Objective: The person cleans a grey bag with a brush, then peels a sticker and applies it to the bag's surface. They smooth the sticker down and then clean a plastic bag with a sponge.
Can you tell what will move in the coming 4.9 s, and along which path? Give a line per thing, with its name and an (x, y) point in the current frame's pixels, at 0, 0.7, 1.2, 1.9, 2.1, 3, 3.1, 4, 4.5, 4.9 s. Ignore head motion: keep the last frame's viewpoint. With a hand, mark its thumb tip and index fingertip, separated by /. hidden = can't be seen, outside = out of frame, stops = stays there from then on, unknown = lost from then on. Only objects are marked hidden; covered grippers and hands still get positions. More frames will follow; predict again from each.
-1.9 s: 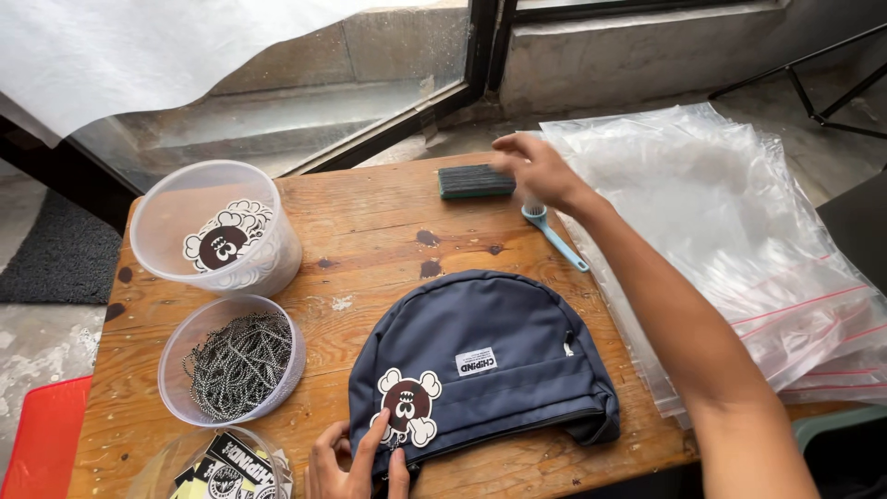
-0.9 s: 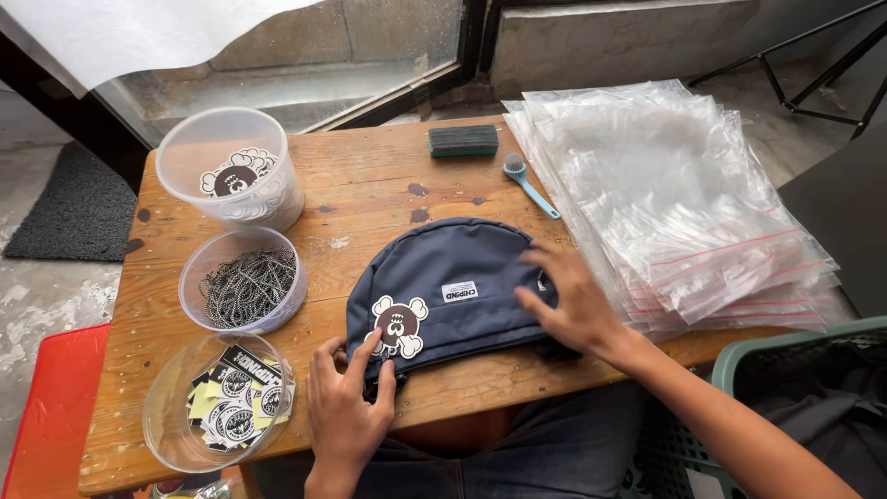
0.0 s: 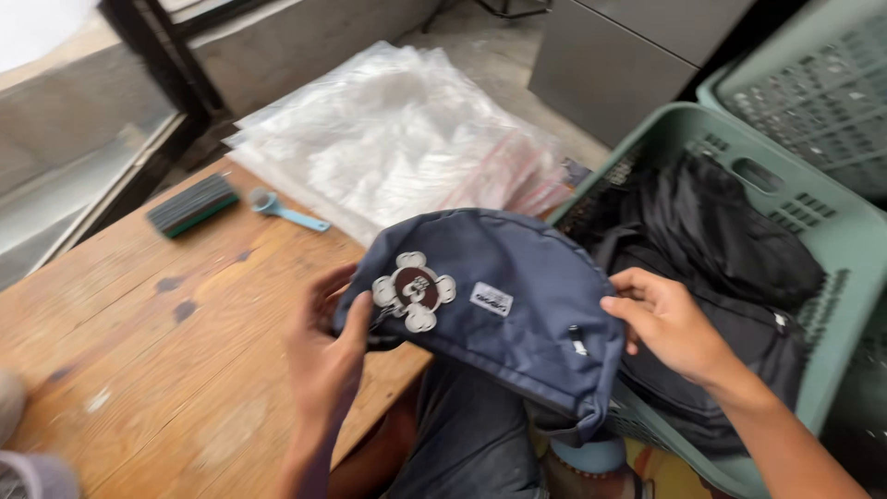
navy blue pouch bag with skull tag: (488, 308) (618, 309) (401, 336) stops
teal and dark grey sponge brush: (194, 207) (194, 207) (194, 207) (194, 207) (194, 207) (151, 227) (179, 206) (233, 390) (257, 414) (263, 413)
clear plastic zip bag: hidden hidden (384, 138) (312, 197) (187, 325) (218, 397) (210, 390) (148, 396) stops
left hand: (367, 293)/(357, 268) (435, 239)/(436, 228) (407, 226)/(407, 217) (168, 333)/(103, 257) (137, 434)/(68, 375) outside (197, 495)/outside outside outside outside
right hand: (604, 301)/(600, 298) (616, 263)/(630, 250) (447, 198)/(435, 185) (296, 183)/(282, 184) (156, 201)/(139, 180) (113, 241)/(117, 231) (163, 218)/(135, 197) (215, 415)/(157, 409) (229, 491)/(181, 420) (199, 439)/(204, 429)

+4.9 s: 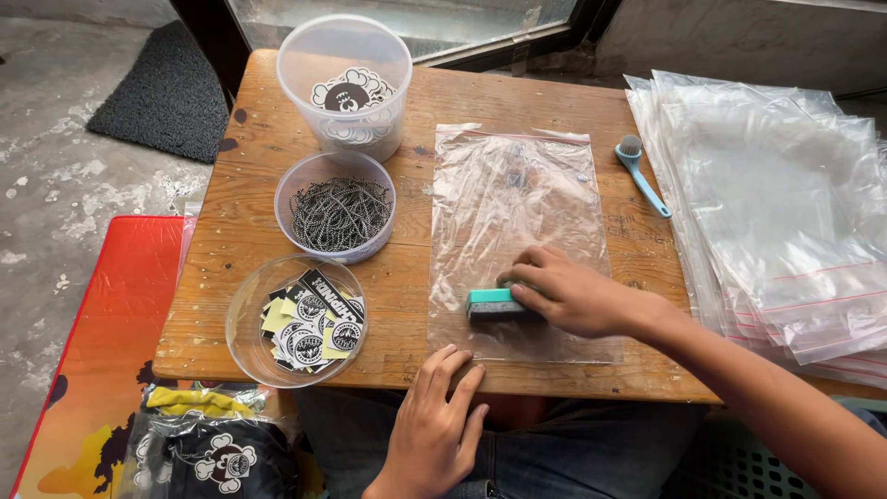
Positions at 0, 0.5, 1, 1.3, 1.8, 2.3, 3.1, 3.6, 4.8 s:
teal and dark grey sponge brush: (502, 305) (508, 324) (456, 339) (459, 339) (468, 312) (478, 191) (498, 187) (502, 332) (530, 153)
clear plastic zip bag: (520, 238) (522, 244) (518, 238) (522, 237) (528, 240) (529, 247) (532, 254) (536, 249) (532, 246)
left hand: (482, 404)/(482, 367) (470, 415)/(476, 387) (479, 425)/(476, 398) (487, 411)/(485, 383) (483, 394)/(484, 368) (485, 401)/(486, 367) (478, 386)/(481, 377) (488, 396)/(497, 369) (494, 379)/(496, 361)
right hand: (512, 293)/(499, 285) (518, 331)/(514, 309) (460, 361)/(445, 318) (460, 362)/(448, 321) (470, 330)/(461, 290) (481, 211)/(480, 174) (495, 208)/(504, 172) (509, 356)/(494, 305) (531, 167)/(534, 137)

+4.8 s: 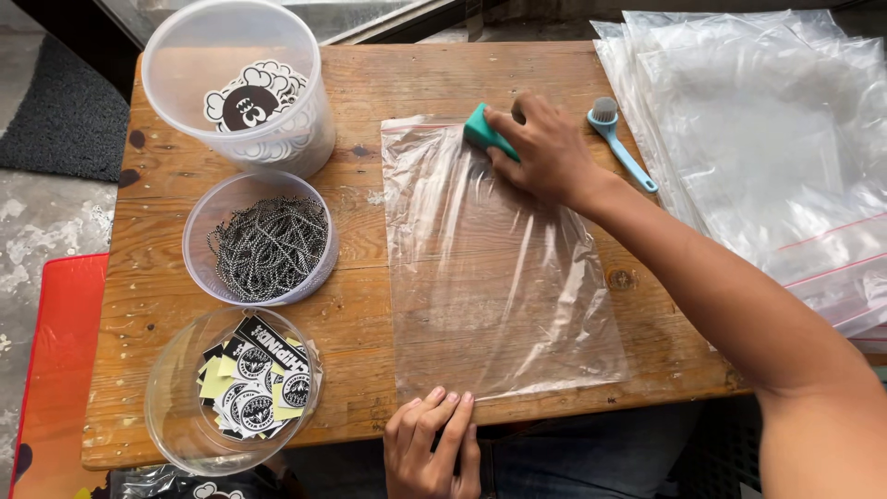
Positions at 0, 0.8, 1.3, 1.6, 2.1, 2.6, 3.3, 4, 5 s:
teal and dark grey sponge brush: (489, 133) (495, 339) (496, 315) (523, 224) (559, 170) (516, 364) (594, 300) (475, 308) (461, 84)
right hand: (491, 153)/(490, 117) (495, 372)/(484, 322) (502, 345)/(490, 306) (520, 251)/(523, 219) (549, 196)/(564, 166) (514, 397)/(512, 350) (584, 326)/(599, 288) (477, 339)/(466, 295) (457, 111)/(461, 73)

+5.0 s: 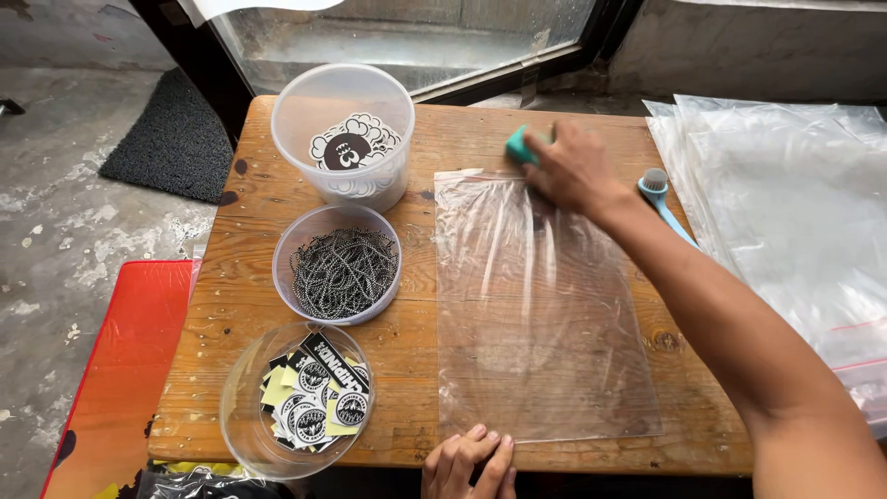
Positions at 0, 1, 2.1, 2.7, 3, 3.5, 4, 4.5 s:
teal and dark grey sponge brush: (525, 147) (465, 170) (517, 157) (558, 144) (606, 232) outside outside (771, 447)
clear plastic zip bag: (541, 302) (541, 304) (542, 306) (546, 310) (555, 320) (556, 332) (571, 335) (681, 362)
left hand: (510, 462)/(512, 440) (510, 463)/(512, 443) (507, 462)/(512, 441) (511, 466)/(512, 445) (507, 472)/(515, 459) outside/(661, 468) (692, 448)/(682, 452) (546, 457)/(535, 420)
right hand: (519, 170)/(526, 138) (466, 189)/(461, 157) (509, 181)/(518, 159) (548, 160)/(560, 138) (598, 250)/(608, 210) outside outside (792, 486)/(782, 393)

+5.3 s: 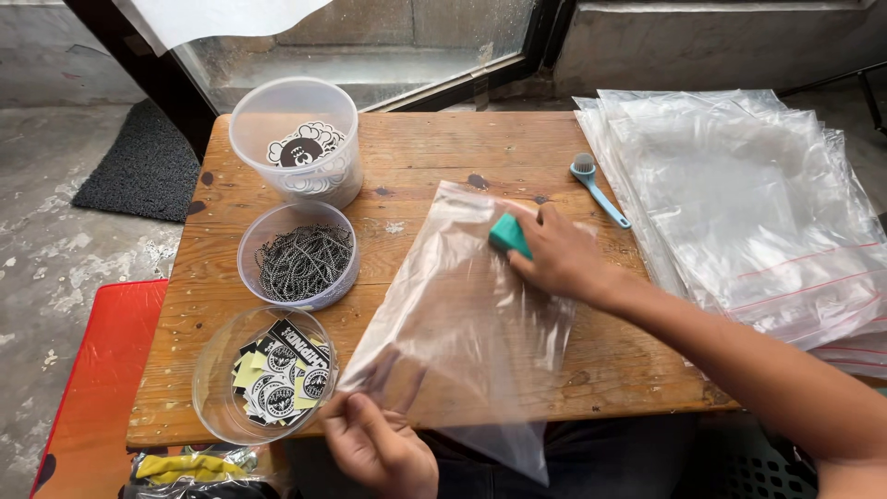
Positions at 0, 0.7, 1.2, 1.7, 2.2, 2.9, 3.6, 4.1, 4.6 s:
teal and dark grey sponge brush: (511, 237) (517, 264) (455, 338) (434, 377) (430, 320) (425, 177) (440, 274) (446, 326) (471, 209)
clear plastic zip bag: (464, 319) (497, 288) (499, 278) (495, 274) (499, 275) (503, 279) (501, 296) (501, 286) (501, 297)
left hand: (356, 397)/(355, 388) (458, 440)/(440, 399) (477, 472)/(473, 437) (467, 454)/(457, 416) (469, 426)/(460, 414) (464, 420)/(459, 413) (450, 423)/(445, 418) (464, 417)/(465, 415) (468, 417)/(464, 420)
right hand: (506, 254)/(506, 206) (521, 284)/(514, 242) (463, 363)/(440, 315) (439, 391)/(416, 363) (438, 342)/(412, 307) (425, 194)/(416, 164) (442, 294)/(427, 252) (452, 352)/(433, 315) (469, 227)/(465, 192)

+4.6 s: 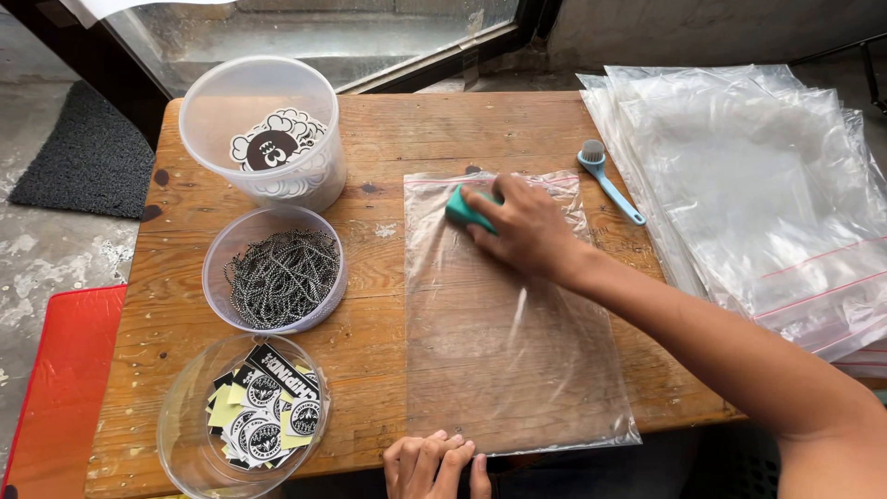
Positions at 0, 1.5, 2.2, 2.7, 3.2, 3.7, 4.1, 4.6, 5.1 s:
teal and dark grey sponge brush: (471, 209) (525, 251) (574, 144) (516, 393) (590, 266) (542, 355) (595, 357) (554, 325) (401, 395)
left hand: (479, 448)/(474, 451) (469, 446)/(461, 449) (477, 446)/(475, 456) (476, 443)/(475, 451) (479, 442)/(476, 452) (478, 449)/(476, 451) (476, 448)/(476, 455) (478, 491)/(476, 464) outside/(456, 474)
right hand: (470, 230)/(463, 191) (524, 271)/(520, 240) (580, 170)/(572, 140) (514, 413)/(507, 385) (583, 289)/(591, 259) (533, 381)/(542, 345) (590, 385)/(596, 351) (551, 358)/(552, 310) (413, 412)/(386, 390)

